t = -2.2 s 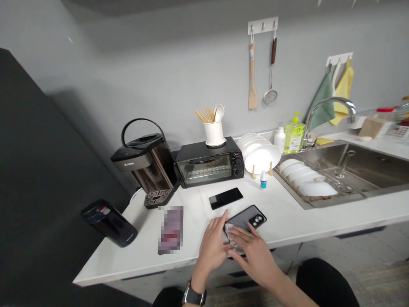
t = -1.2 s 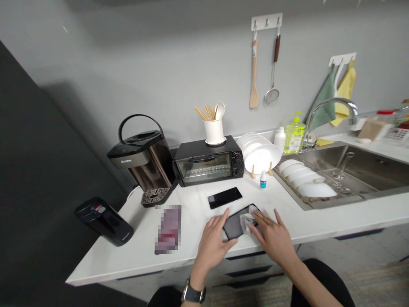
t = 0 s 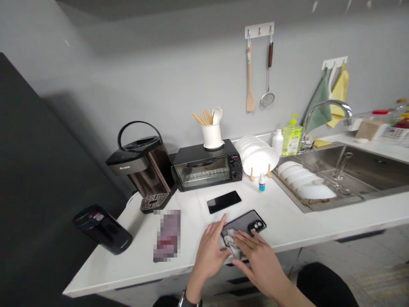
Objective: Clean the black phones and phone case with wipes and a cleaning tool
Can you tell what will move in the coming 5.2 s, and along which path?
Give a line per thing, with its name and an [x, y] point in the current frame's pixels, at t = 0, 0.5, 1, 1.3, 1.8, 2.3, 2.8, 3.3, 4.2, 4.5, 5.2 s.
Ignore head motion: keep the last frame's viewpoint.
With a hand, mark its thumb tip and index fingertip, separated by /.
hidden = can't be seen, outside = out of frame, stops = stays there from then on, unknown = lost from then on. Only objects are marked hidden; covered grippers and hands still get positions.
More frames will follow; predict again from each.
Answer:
crumpled white wipe: [231, 241] [224, 241] [244, 222] [226, 239] [234, 224] [250, 218] [236, 226] [243, 217] [244, 222] [255, 214] [249, 211]
left hand: [226, 250]/[226, 215] [224, 248]/[226, 215] [234, 246]/[227, 214] [225, 247]/[224, 214] [229, 245]/[227, 213] [235, 247]/[227, 213] [234, 245]/[226, 212] [235, 244]/[227, 212] [233, 242]/[228, 213] [234, 242]/[228, 213] [237, 243]/[228, 213]
right hand: [233, 258]/[231, 238] [220, 254]/[221, 233] [239, 234]/[243, 217] [222, 263]/[222, 237] [223, 248]/[231, 224] [243, 235]/[246, 217] [240, 242]/[238, 226] [237, 238]/[237, 222] [229, 246]/[232, 225] [232, 237]/[237, 219] [242, 230]/[242, 214]

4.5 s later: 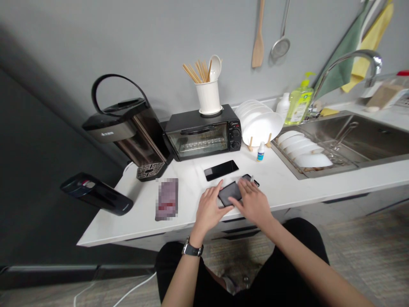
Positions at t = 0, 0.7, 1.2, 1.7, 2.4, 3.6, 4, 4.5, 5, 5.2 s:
crumpled white wipe: [250, 181] [244, 178] [230, 186] [224, 195] [239, 181] [237, 183] [245, 184] [253, 171] [212, 194] [228, 184]
left hand: [228, 204]/[223, 180] [231, 205]/[223, 180] [229, 204]/[224, 180] [229, 204]/[224, 180] [231, 203]/[225, 179] [231, 203]/[223, 178] [231, 203]/[222, 182] [223, 194]/[222, 191] [219, 201]/[222, 201] [223, 198]/[224, 196]
right hand: [227, 201]/[232, 185] [237, 194]/[237, 181] [224, 211]/[226, 192] [223, 219]/[224, 197] [230, 204]/[232, 188] [237, 198]/[232, 189] [255, 194]/[240, 190] [260, 182]/[250, 176] [226, 206]/[209, 199] [241, 192]/[225, 185]

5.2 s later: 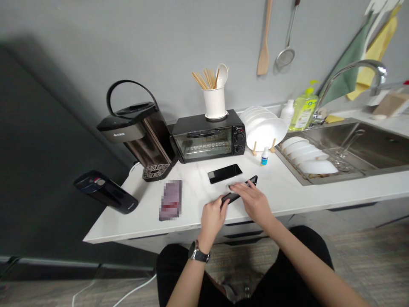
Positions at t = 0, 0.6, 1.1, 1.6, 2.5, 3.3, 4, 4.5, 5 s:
crumpled white wipe: [232, 188] [220, 198] [231, 192] [241, 186] [249, 179] hidden hidden [247, 179] [226, 198]
right hand: [245, 196]/[229, 188] [235, 204]/[221, 196] [235, 199]/[224, 190] [250, 192]/[240, 182] [245, 201]/[241, 181] [237, 205]/[231, 184] [237, 207]/[232, 185] [252, 191]/[243, 175] [239, 203]/[224, 191]

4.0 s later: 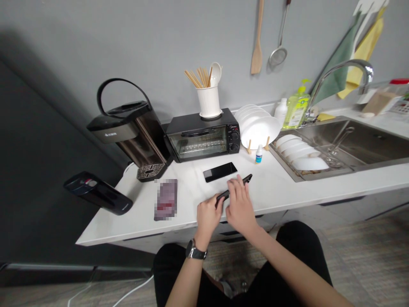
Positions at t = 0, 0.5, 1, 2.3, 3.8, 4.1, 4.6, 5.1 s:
crumpled white wipe: hidden [241, 177] [221, 196] [219, 202] [236, 184] [237, 182] [240, 179] [230, 187]
right hand: [232, 205]/[227, 183] [246, 188]/[238, 173] [234, 201]/[219, 190] [227, 207]/[214, 192] [242, 189]/[231, 180] [229, 197]/[228, 182] [243, 185]/[236, 174] [235, 194]/[226, 183]

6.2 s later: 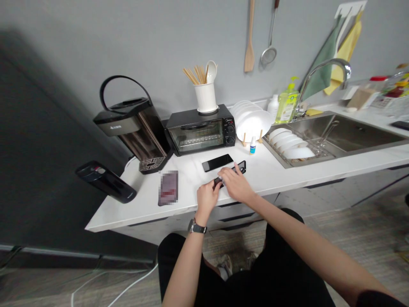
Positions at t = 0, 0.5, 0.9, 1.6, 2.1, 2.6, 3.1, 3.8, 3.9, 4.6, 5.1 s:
dark gray phone in black-rimmed case: [230, 175] [220, 168] [225, 169] [221, 173] [224, 172] [223, 171] [226, 174] stops
crumpled white wipe: [220, 179] [247, 167] [250, 154] [216, 160] [221, 164] [231, 168] [217, 172] [220, 177] [222, 176] [226, 167] [225, 168]
left hand: [218, 184]/[217, 186] [212, 165]/[211, 168] [226, 172]/[227, 168] [222, 174]/[226, 177] [226, 173]/[227, 179] [227, 172]/[231, 172] [226, 171]/[229, 168] [232, 170]/[230, 166] [232, 173]/[232, 170] [228, 175]/[232, 174] unknown
right hand: [225, 182]/[217, 176] [250, 169]/[246, 167] [255, 154]/[249, 151] [223, 174]/[208, 168] [229, 169]/[214, 161] [237, 164]/[223, 152] [225, 163]/[214, 156] [217, 170]/[213, 170] [221, 168]/[216, 168] [220, 168]/[219, 165] [212, 175]/[213, 176]

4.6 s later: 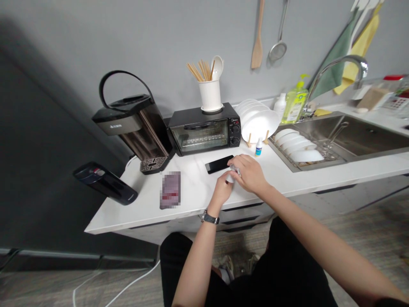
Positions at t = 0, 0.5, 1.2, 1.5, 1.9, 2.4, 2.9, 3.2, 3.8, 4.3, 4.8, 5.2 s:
dark gray phone in black-rimmed case: [233, 176] [232, 176] [231, 178] [233, 176] [235, 174] [235, 172] [235, 174] [233, 176] [235, 173] [240, 177] [244, 178] [238, 179]
crumpled white wipe: [233, 171] [232, 172] [229, 173] [235, 174] [239, 164] [235, 164] [237, 167] [234, 170] [237, 165] [255, 167] [226, 178] [247, 172]
right hand: [227, 172]/[225, 169] [218, 179]/[218, 180] [225, 170]/[220, 171] [236, 159]/[227, 164] [243, 156]/[232, 158] [241, 159]/[230, 159] [238, 164]/[228, 165] [235, 170]/[225, 166] [241, 164]/[230, 162] [256, 167]/[250, 167] [226, 189]/[219, 178] [248, 171]/[244, 166]

